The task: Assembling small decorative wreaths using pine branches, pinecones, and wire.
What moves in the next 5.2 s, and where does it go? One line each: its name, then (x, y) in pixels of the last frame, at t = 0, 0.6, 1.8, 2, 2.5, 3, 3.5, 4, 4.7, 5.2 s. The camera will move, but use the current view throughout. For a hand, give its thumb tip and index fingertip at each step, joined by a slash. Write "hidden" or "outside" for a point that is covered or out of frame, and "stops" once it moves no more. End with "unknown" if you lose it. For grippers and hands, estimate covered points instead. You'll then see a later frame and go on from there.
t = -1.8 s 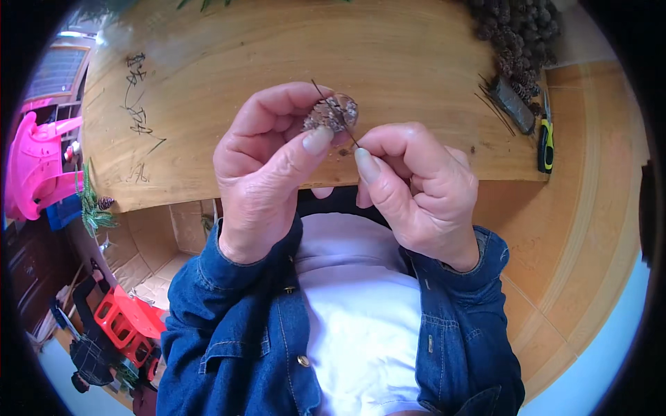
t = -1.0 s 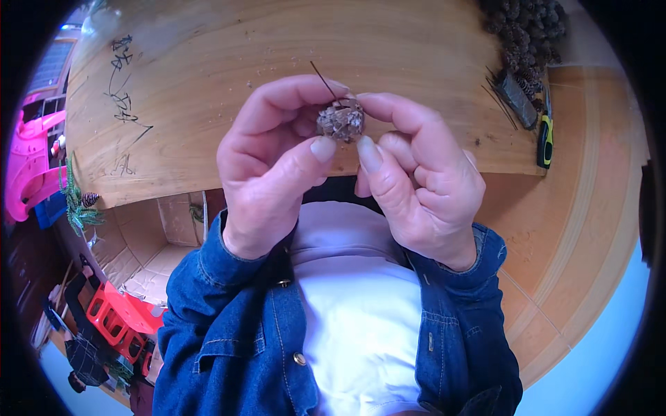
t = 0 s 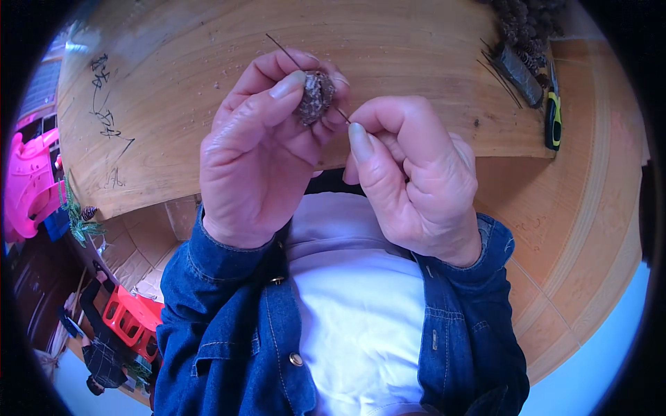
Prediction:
small brown pinecone: (314, 97) (327, 95) (383, 141) (380, 138) (395, 161) (374, 160) (382, 152) (379, 144) (385, 154) (362, 158)
thin brown wire: (312, 81) (321, 77) (385, 134) (389, 133) (405, 163) (388, 162) (395, 157) (385, 122) (402, 142) (386, 141)
left hand: (282, 86)/(306, 59) (294, 83)/(320, 55) (381, 133)/(385, 120) (388, 152)/(386, 128) (393, 163)/(396, 144) (358, 141)/(372, 128) (370, 138)/(382, 119) (369, 133)/(381, 120) (376, 165)/(396, 135) (358, 167)/(376, 143)
right hand: (354, 135)/(357, 120) (358, 147)/(353, 133) (435, 165)/(432, 157) (437, 170)/(434, 163) (420, 128)/(409, 119) (413, 108)/(424, 127) (418, 99)/(428, 116) (398, 170)/(409, 153) (411, 150)/(417, 159) (387, 135)/(399, 146)

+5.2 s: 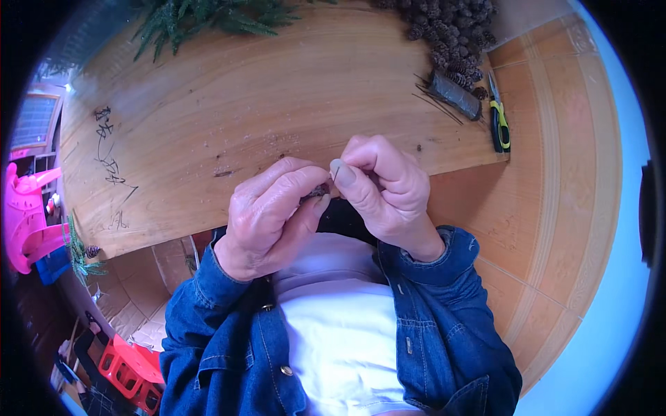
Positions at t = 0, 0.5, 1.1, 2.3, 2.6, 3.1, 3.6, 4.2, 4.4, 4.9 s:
small brown pinecone: (319, 190) (311, 196) (296, 211) (322, 183) (326, 170) (290, 165) (303, 131) (339, 52) (349, 59) (310, 82)
thin brown wire: (335, 175) (326, 181) (309, 203) (340, 172) (340, 151) (301, 141) (304, 107) (336, 39) (345, 48) (315, 63)
green pine branch: hidden hidden hidden hidden hidden hidden hidden hidden (227, 6) (207, 40)
left hand: (318, 198)/(328, 177) (305, 195)/(320, 190) (294, 208)/(317, 204) (321, 202)/(329, 169) (321, 180)/(327, 157) (299, 175)/(299, 149) (272, 154)/(274, 109) outside outside (186, 48)/(184, 45)
right hand: (334, 170)/(345, 177) (320, 199)/(333, 190) (321, 207)/(318, 192) (337, 171)/(354, 178) (336, 161)/(354, 165) (354, 151)/(370, 158) (290, 141)/(286, 120) (329, 64)/(325, 55) (338, 71)/(334, 62) (311, 84)/(293, 74)

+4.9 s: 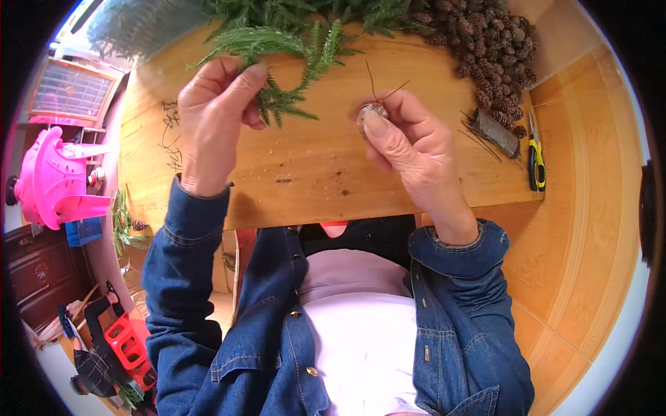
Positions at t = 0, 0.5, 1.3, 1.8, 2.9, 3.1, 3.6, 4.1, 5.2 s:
small brown pinecone: (371, 115) (366, 118) (382, 127) (423, 96) (342, 193) (344, 198) (356, 180) (356, 182) (365, 181)
thin brown wire: (377, 99) (375, 92) (383, 107) hidden (330, 199) (328, 197) (340, 171) (344, 168) hidden
green pine branch: (283, 62) (318, 101) (324, 132) (320, 138) (320, 149) (328, 148) (331, 145) (328, 146) (315, 146)
left hand: (264, 67)/(261, 63) (261, 99)/(255, 85) (289, 106)/(299, 100) (290, 114)/(303, 110) (302, 150)/(302, 133) (308, 152)/(310, 133) (310, 165)/(308, 142) (305, 170)/(297, 149) (255, 144)/(265, 129)
right hand: (372, 118)/(357, 106) (375, 113)/(351, 108) (388, 126)/(367, 116) (418, 98)/(404, 80) (335, 209)/(337, 178) (339, 209)/(340, 183) (346, 188)/(352, 165) (346, 186)/(355, 165) (352, 198)/(362, 173)

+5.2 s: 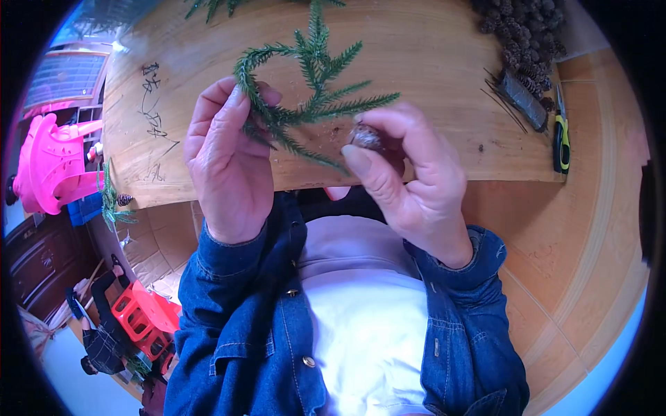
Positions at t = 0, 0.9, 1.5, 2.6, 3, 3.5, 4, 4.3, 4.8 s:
small brown pinecone: (366, 139) (408, 130) (380, 145) (406, 109) (407, 106) (402, 92) (420, 88) (440, 201) (402, 162)
thin brown wire: hidden (410, 109) (378, 124) (404, 79) (404, 74) (403, 73) (429, 65) (416, 93) (390, 145)
green pine branch: (304, 96) (309, 106) (295, 137) (342, 118) (348, 121) (347, 127) (356, 124) (355, 116) (357, 110)
left hand: (228, 98)/(242, 79) (239, 105)/(251, 82) (314, 116)/(338, 108) (304, 101)/(326, 90) (310, 121)/(336, 103) (289, 113)/(339, 108) (334, 129)/(349, 112) (344, 120)/(349, 108) (350, 123)/(349, 114)
right hand: (348, 159)/(363, 129) (393, 142)/(400, 110) (402, 154)/(367, 103) (417, 93)/(391, 86) (420, 87)/(395, 89) (418, 82)/(395, 85) (437, 81)/(414, 72) (455, 198)/(447, 152) (388, 175)/(397, 145)

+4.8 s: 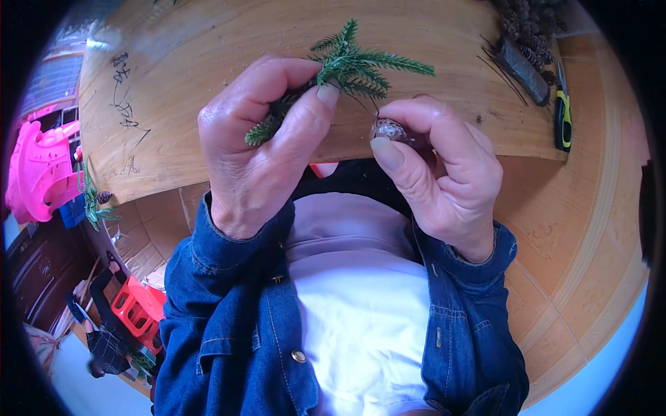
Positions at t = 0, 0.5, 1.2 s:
small brown pinecone: (390, 133) (393, 124) (362, 110)
thin brown wire: (376, 113) (378, 104) (329, 83)
right hand: (374, 148)/(384, 113) (371, 138)/(387, 105) (347, 126)/(365, 91)

